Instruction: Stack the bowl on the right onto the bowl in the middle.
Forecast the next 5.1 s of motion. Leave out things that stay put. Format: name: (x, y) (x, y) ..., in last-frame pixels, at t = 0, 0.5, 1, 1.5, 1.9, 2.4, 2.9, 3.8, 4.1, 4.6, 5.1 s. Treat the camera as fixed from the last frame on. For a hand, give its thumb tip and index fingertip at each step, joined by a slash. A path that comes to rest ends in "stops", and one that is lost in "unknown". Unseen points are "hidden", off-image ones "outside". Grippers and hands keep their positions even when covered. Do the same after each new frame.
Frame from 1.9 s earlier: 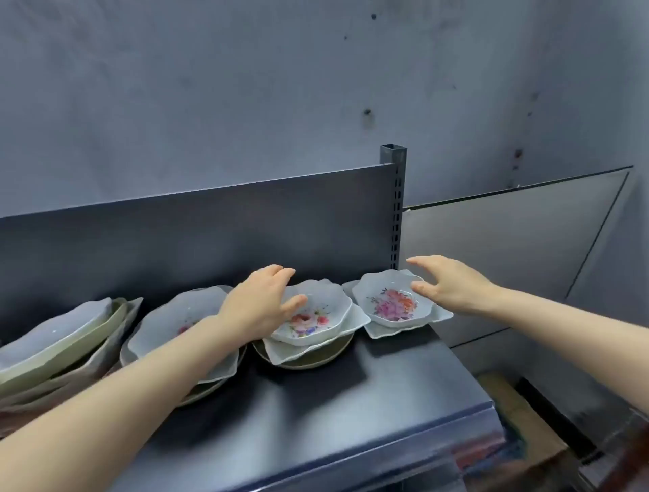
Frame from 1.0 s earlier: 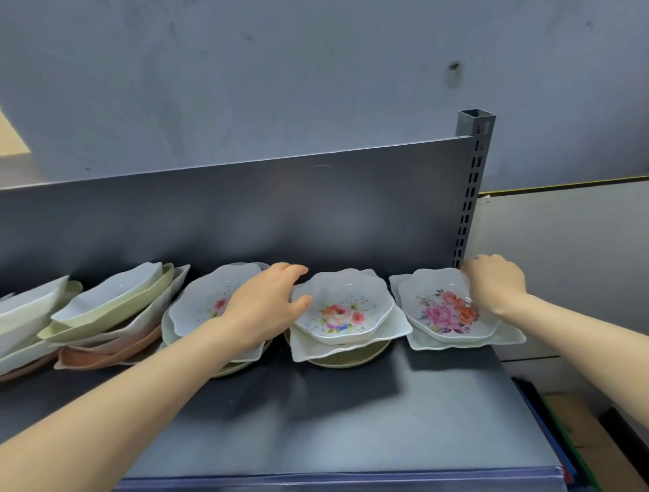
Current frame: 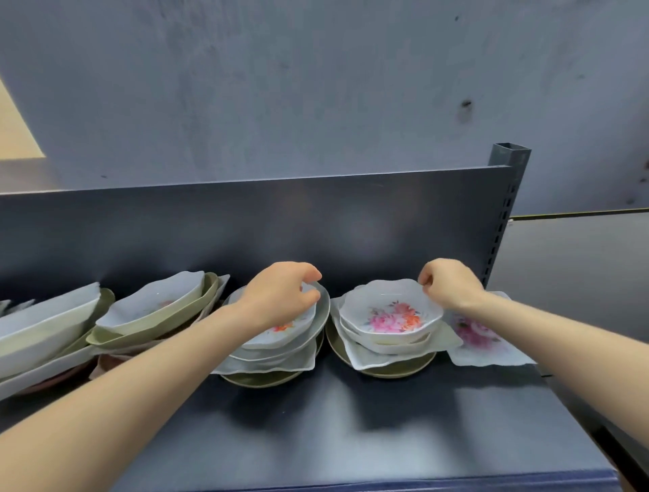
white scalloped bowl with pink flowers: (391, 311) (389, 311) (390, 278) (368, 262) (374, 263) (394, 267) (372, 264) (304, 274) (329, 276) (352, 303) (348, 304)
white scalloped bowl with multicolored flowers: (390, 346) (387, 350) (393, 324) (369, 305) (376, 306) (397, 309) (375, 307) (308, 321) (332, 322) (354, 316) (345, 318)
white square floral plate: (396, 354) (396, 354) (396, 354) (387, 329) (450, 313) (484, 329) (484, 334) stops
white scalloped bowl with pink flowers: hidden hidden hidden hidden (374, 331) (374, 331) (374, 331) (424, 296) (419, 239) (359, 262) (354, 266)
left hand: (312, 288)/(320, 274) (321, 291)/(329, 277) (339, 294)/(355, 294) (325, 285)/(336, 280) (334, 288)/(341, 281) (355, 289)/(363, 282) (337, 291)/(344, 281) (266, 295)/(272, 290) (289, 289)/(295, 289) (309, 283)/(317, 285) (304, 260)/(316, 278)
right hand: (431, 286)/(420, 288) (425, 287)/(430, 294) (428, 253)/(424, 262) (444, 325)/(453, 329) (505, 300)/(508, 304) (546, 337)/(538, 338) (476, 308)/(457, 300) (459, 259)/(449, 263) (475, 225)/(462, 223) (411, 240)/(398, 256) (402, 275)/(382, 259)

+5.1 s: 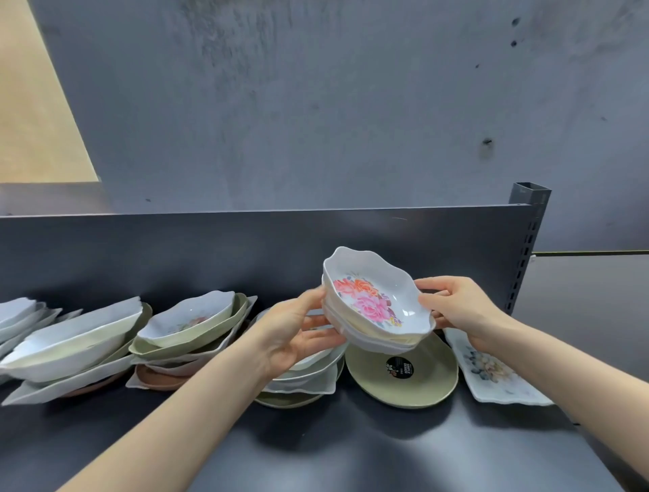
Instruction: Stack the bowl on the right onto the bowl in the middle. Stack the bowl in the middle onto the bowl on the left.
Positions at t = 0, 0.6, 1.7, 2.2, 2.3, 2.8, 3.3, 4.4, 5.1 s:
white scalloped bowl with pink flowers: (371, 331) (382, 364) (351, 350) (403, 354) (410, 365) hidden hidden hidden hidden
white scalloped bowl with multicolored flowers: (369, 344) (382, 372) (351, 358) (403, 363) (410, 374) hidden hidden hidden hidden
white scalloped bowl with pink flowers: (377, 294) (386, 318) (348, 307) (395, 312) (402, 325) (407, 354) (405, 363) stops
green scalloped plate: (401, 370) (401, 370) (405, 368) (516, 310) (530, 309) (519, 324) (476, 326) (199, 269) (239, 264)
white scalloped bowl with multicolored flowers: (309, 359) (309, 359) (309, 359) (309, 359) (309, 359) (309, 359) (309, 359) (287, 334) (392, 305)
left hand: (332, 287)/(341, 304) (347, 313)/(350, 318) (318, 336)/(327, 329) (373, 347)/(377, 341) (381, 359)/(385, 349) (401, 392)/(390, 372) (429, 336)/(432, 349) (183, 298)/(185, 281) (225, 288)/(232, 277)
right hand: (424, 305)/(404, 289) (419, 290)/(397, 287) (450, 330)/(435, 331) (581, 319)/(574, 310) (592, 324)/(587, 314) (580, 332)/(572, 324) (525, 323)/(520, 317) (344, 313)/(337, 312) (463, 315)/(451, 304)

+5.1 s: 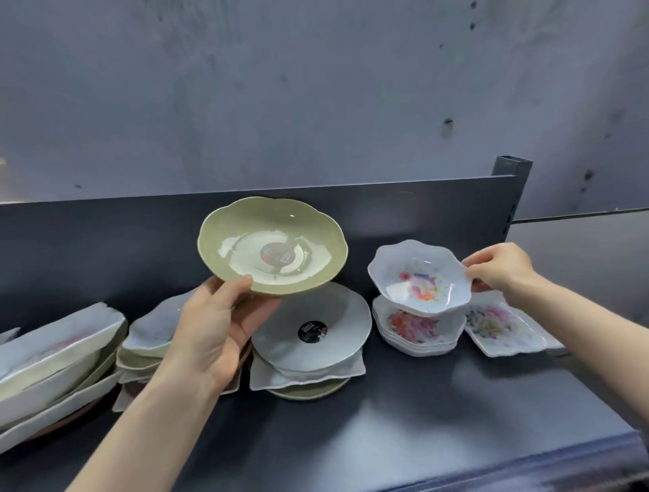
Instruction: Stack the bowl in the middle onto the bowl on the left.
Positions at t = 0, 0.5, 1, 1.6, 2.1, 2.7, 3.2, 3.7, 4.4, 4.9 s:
green scalloped plate: (273, 246) (279, 253) (284, 271) (85, 295) (10, 304) (126, 264) (254, 252) (283, 273) (291, 315) (219, 294)
white scalloped bowl with multicolored flowers: (420, 277) (420, 311) (415, 310) (415, 310) (415, 310) (415, 310) (415, 310) hidden hidden hidden
white scalloped bowl with multicolored flowers: (157, 325) (157, 325) (157, 325) (157, 325) (190, 319) (276, 275) (422, 290) (417, 311) (410, 325) (410, 325)
left hand: (252, 277)/(254, 263) (270, 282)/(267, 267) (288, 300)/(280, 286) (70, 343)/(64, 328) outside (75, 304)/(78, 291) (224, 281)/(231, 269) (272, 301)/(269, 297) (264, 366)/(265, 349) outside
right hand: (475, 280)/(461, 271) (467, 305)/(451, 301) (471, 304)/(470, 306) (321, 300)/(306, 301) (240, 286)/(232, 291) (332, 260)/(319, 260) (488, 290)/(467, 287) (475, 308)/(456, 304) (345, 302)/(336, 304) (264, 273)/(260, 271)

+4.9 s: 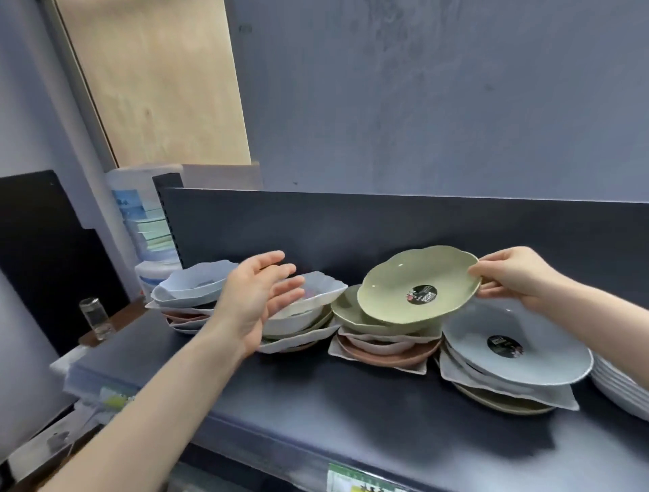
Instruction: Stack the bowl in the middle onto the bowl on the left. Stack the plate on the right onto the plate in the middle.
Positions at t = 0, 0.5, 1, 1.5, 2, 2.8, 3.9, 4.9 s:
green scalloped plate: (419, 286) (393, 303) (386, 305) stops
white scalloped bowl with multicolored flowers: (195, 280) (195, 280) (208, 280) (213, 282) (227, 259) (467, 275) outside outside
white square floral plate: (314, 290) (314, 290) (314, 290) (310, 298) (339, 268) outside outside outside
left hand: (290, 267)/(286, 254) (216, 263)/(217, 255) (174, 263)/(179, 251) (164, 281)/(171, 277) (173, 267)/(187, 264) (418, 279)/(428, 270) (616, 328)/(610, 307) outside/(647, 330)
right hand: (473, 276)/(467, 273) (434, 285)/(441, 292) (335, 273)/(340, 275) (350, 285)/(340, 284) (372, 260)/(367, 254) outside outside outside

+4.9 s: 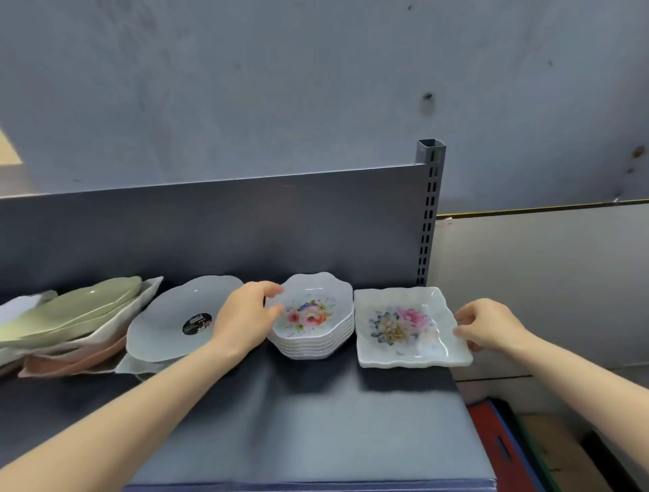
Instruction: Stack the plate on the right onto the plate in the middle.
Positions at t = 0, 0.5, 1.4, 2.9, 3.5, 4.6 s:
white scalloped bowl with multicolored flowers: (310, 306) (289, 307) (261, 317) (261, 317) (261, 317) hidden
white square floral plate: (409, 326) (384, 323) (376, 325) stops
pale blue scalloped plate: (185, 320) (185, 320) (185, 320) (100, 272) (111, 261) (111, 277)
white scalloped bowl with multicolored flowers: (197, 351) (197, 351) (197, 351) (187, 328) (269, 277) (275, 304)
left hand: (279, 305)/(280, 286) (262, 348)/(271, 348) (105, 381)/(123, 355) outside (2, 297)/(20, 281) (11, 312)/(27, 291)
right hand: (463, 334)/(459, 333) (436, 336)/(432, 336) (263, 312)/(254, 310) (218, 342)/(207, 341) (304, 298)/(303, 297) (248, 308)/(237, 314)

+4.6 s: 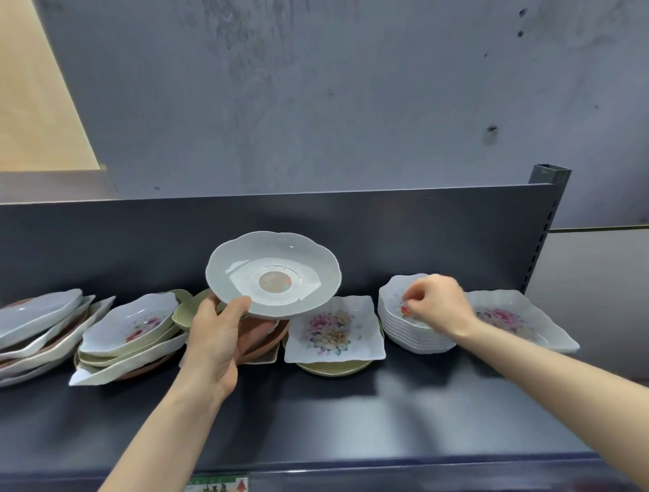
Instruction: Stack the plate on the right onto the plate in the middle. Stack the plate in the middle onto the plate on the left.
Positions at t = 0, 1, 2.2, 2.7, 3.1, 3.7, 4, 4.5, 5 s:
green scalloped plate: (191, 309) (191, 309) (191, 309) (191, 309) (191, 309) (270, 299) (271, 304) (265, 305) (321, 277)
pale blue scalloped plate: (273, 274) (314, 266) (367, 276) (200, 302) (111, 294) (87, 281) (76, 278) (90, 270) (153, 245)
white square floral plate: (335, 331) (432, 275) (471, 323) stops
green scalloped plate: (257, 324) (257, 324) (257, 324) (257, 324) (257, 324) (257, 324) (257, 324) (244, 343) (304, 322)
left hand: (249, 296)/(246, 279) (290, 289)/(282, 275) (348, 298)/(342, 280) (168, 341)/(157, 320) (76, 330)/(69, 314) (43, 309)/(50, 294) (32, 305)/(40, 290) (47, 294)/(56, 280) (111, 265)/(120, 253)
right hand: (416, 302)/(404, 308) (508, 271)/(490, 271) (477, 286)/(465, 277) (322, 292)/(310, 292) (291, 283)/(277, 279) (287, 274)/(277, 274) (277, 280)/(269, 283) (278, 276)/(274, 280) (356, 265)/(350, 261)

